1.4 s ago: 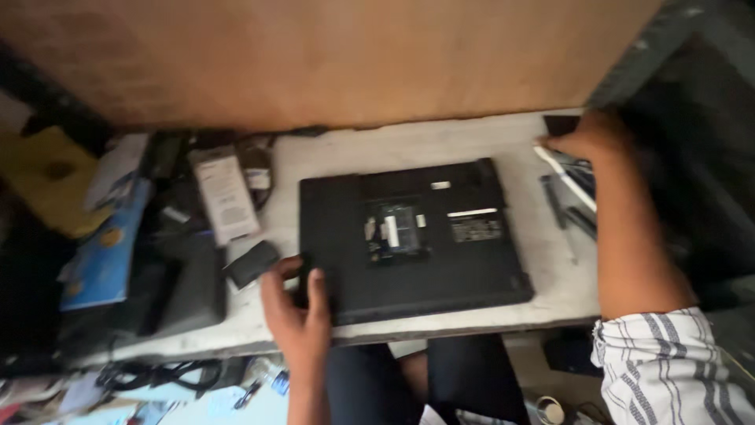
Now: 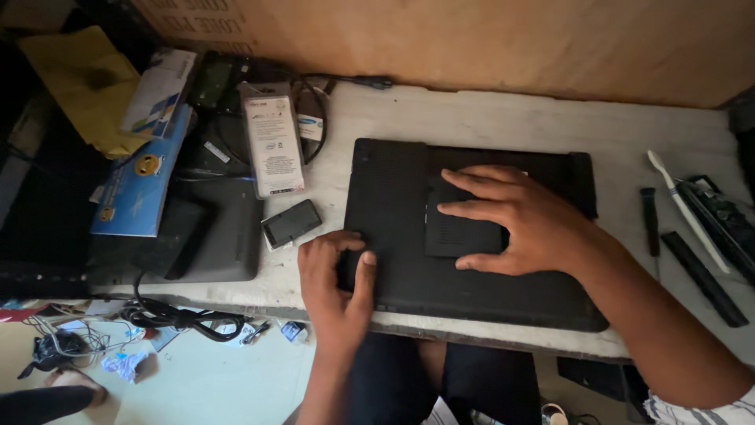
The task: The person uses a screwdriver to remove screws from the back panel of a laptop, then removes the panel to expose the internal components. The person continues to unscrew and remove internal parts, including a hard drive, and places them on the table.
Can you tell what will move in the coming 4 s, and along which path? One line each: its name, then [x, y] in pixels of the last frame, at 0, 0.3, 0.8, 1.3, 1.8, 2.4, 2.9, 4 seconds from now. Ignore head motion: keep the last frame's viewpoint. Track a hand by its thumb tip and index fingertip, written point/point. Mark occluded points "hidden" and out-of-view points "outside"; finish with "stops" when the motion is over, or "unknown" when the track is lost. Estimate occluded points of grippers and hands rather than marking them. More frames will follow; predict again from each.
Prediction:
small black laptop access cover: [464, 222] [483, 220] [520, 215] [472, 227] [476, 228] [480, 228] [477, 234] [467, 234]
left hand: [367, 255]/[358, 249] [372, 258]/[362, 254] [514, 256]/[505, 213] [462, 197]/[440, 222] [459, 190]/[441, 218] [464, 193]/[444, 222] [471, 193]/[438, 215] [440, 200]/[431, 214]
right hand: [463, 270]/[444, 211] [478, 254]/[457, 193] [603, 196]/[491, 168] [506, 191]/[498, 189] [521, 161]/[527, 146] [501, 197]/[500, 183] [494, 197]/[499, 177] [487, 206]/[483, 181]

